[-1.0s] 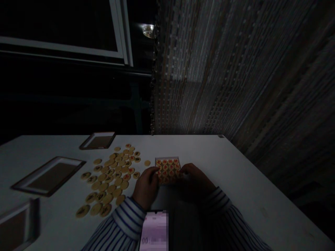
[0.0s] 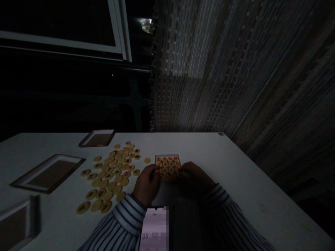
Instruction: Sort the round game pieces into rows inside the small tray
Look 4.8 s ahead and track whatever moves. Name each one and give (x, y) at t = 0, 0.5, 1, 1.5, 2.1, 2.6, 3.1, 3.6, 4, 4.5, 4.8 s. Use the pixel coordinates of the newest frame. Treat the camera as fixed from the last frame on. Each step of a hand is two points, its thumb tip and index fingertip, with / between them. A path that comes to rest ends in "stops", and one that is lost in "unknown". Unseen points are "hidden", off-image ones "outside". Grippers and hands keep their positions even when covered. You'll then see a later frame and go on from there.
left hand: (157, 173)/(160, 168) (158, 173)/(160, 168) (158, 172)/(160, 168) (158, 172)/(160, 168) (158, 172)/(160, 168) (158, 172)/(160, 168) (158, 172)/(160, 167) (156, 167)/(156, 163) (157, 173)/(160, 173) (109, 187)/(111, 184) (88, 197)/(91, 192)
right hand: (182, 176)/(180, 172) (182, 177)/(180, 174) (181, 177)/(181, 172) (182, 178)/(181, 173) (181, 177)/(180, 173) (182, 177)/(181, 171) (188, 166)/(184, 163) (188, 165)/(185, 162) (189, 164)/(186, 161) (186, 162)/(182, 159) (169, 168)/(165, 165)

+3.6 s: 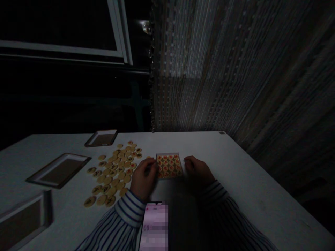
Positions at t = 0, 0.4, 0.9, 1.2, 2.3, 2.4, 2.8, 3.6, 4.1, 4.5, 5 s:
left hand: (156, 165)/(156, 161) (158, 170)/(160, 170) (113, 182)/(115, 180) (94, 191)/(97, 187) (108, 207)/(110, 197) (109, 207)/(111, 198) (109, 207)/(110, 197) (110, 207)/(112, 199) (111, 208)/(112, 198) (107, 206)/(109, 197) (111, 205)/(113, 193)
right hand: (188, 163)/(185, 160) (188, 162)/(185, 159) (185, 160)/(182, 158) (168, 165)/(165, 162) (127, 193)/(126, 194) (127, 193)/(126, 194) (126, 195)/(124, 195) (126, 196)/(124, 196) (126, 196)/(123, 196) (126, 192)/(123, 191) (150, 174)/(146, 172)

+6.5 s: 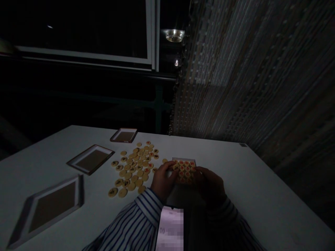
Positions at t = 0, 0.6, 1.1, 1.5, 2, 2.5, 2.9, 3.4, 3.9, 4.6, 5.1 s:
round wooden game piece with dark marking: (175, 168) (178, 170) (180, 172) (178, 173) (180, 173) (185, 174) hidden hidden hidden hidden hidden
left hand: (177, 171)/(177, 164) (176, 175)/(178, 169) (178, 175)/(180, 168) (177, 177)/(177, 170) (179, 177)/(179, 170) (182, 177)/(182, 172) (184, 180)/(185, 175) (183, 178)/(184, 174) (183, 178)/(186, 175) (183, 178)/(186, 176) (178, 171)/(179, 171)
right hand: (197, 172)/(194, 170) (201, 173)/(197, 172) (203, 173)/(199, 171) (206, 172)/(202, 171) (202, 174)/(198, 172) (197, 177)/(193, 175) (194, 179)/(189, 176) (194, 178)/(188, 176) (193, 180)/(187, 177) (191, 181)/(188, 177) (197, 180)/(194, 177)

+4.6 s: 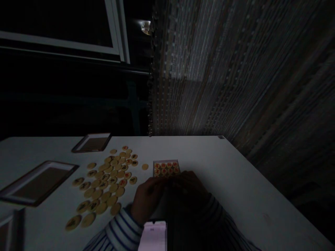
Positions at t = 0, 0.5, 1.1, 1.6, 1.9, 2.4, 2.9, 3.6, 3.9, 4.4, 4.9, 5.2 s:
left hand: (164, 184)/(167, 180) (158, 177)/(160, 175) (156, 177)/(158, 175) (157, 177)/(158, 176) (157, 178)/(159, 176) (157, 178)/(159, 176) (157, 177)/(159, 176) (158, 177)/(158, 176) (157, 177)/(158, 176) (157, 177)/(158, 176) (156, 177)/(156, 176) (154, 177)/(153, 177)
right hand: (173, 185)/(169, 181) (179, 183)/(176, 179) (174, 182)/(174, 177) (172, 184)/(171, 177) (173, 184)/(171, 178) (172, 184)/(172, 178) (172, 184)/(171, 180) (172, 184)/(172, 181) (172, 184)/(172, 180) (183, 173)/(180, 171) (188, 168)/(184, 169) (186, 169)/(183, 170)

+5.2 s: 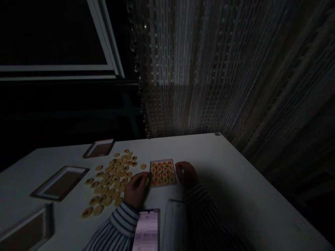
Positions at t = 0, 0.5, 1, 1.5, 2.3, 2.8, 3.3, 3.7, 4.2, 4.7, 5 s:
round wooden game piece with black character: (87, 213) (87, 213) (87, 213) (87, 213) (88, 212) (82, 209) (92, 201) (100, 195) (112, 189) (126, 180) (133, 177)
left hand: (148, 175)/(148, 175) (144, 176)/(146, 176) (113, 190)/(116, 187) (72, 214)/(76, 208) (87, 215)/(89, 205) (83, 213)/(81, 204) (92, 207)/(89, 196) (101, 201)/(99, 190) (113, 194)/(112, 184) (127, 186)/(126, 176) (133, 182)/(133, 173)
right hand: (178, 166)/(175, 168) (179, 165)/(176, 167) (176, 165)/(174, 165) (138, 175)/(138, 175) (122, 190)/(121, 190) (128, 189)/(128, 188) (136, 187)/(134, 185) (139, 185)/(138, 183) (145, 180)/(143, 179) (152, 173)/(151, 173) (156, 172)/(154, 171)

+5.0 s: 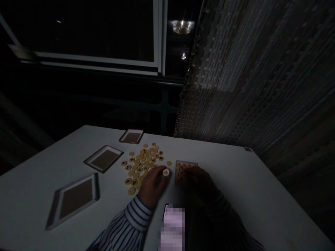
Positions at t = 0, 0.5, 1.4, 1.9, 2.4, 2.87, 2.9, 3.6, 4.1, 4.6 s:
round wooden game piece with black character: (166, 172) (174, 169) (179, 174) (178, 175) (178, 174) (177, 173) (177, 173) hidden hidden hidden
left hand: (166, 177)/(166, 168) (174, 174)/(174, 165) (176, 180)/(176, 172) (177, 180)/(176, 173) (175, 178)/(175, 174) (175, 176)/(176, 172) (175, 176)/(176, 172) (176, 175)/(176, 173) (176, 175)/(175, 173) (173, 176)/(173, 174)
right hand: (187, 174)/(184, 172) (189, 175)/(185, 174) (180, 173)/(179, 175) (177, 175)/(179, 178) (180, 176)/(177, 172) (180, 176)/(177, 173) (180, 176)/(177, 173) (179, 179)/(176, 172) (179, 178)/(178, 173) (185, 177)/(185, 176)

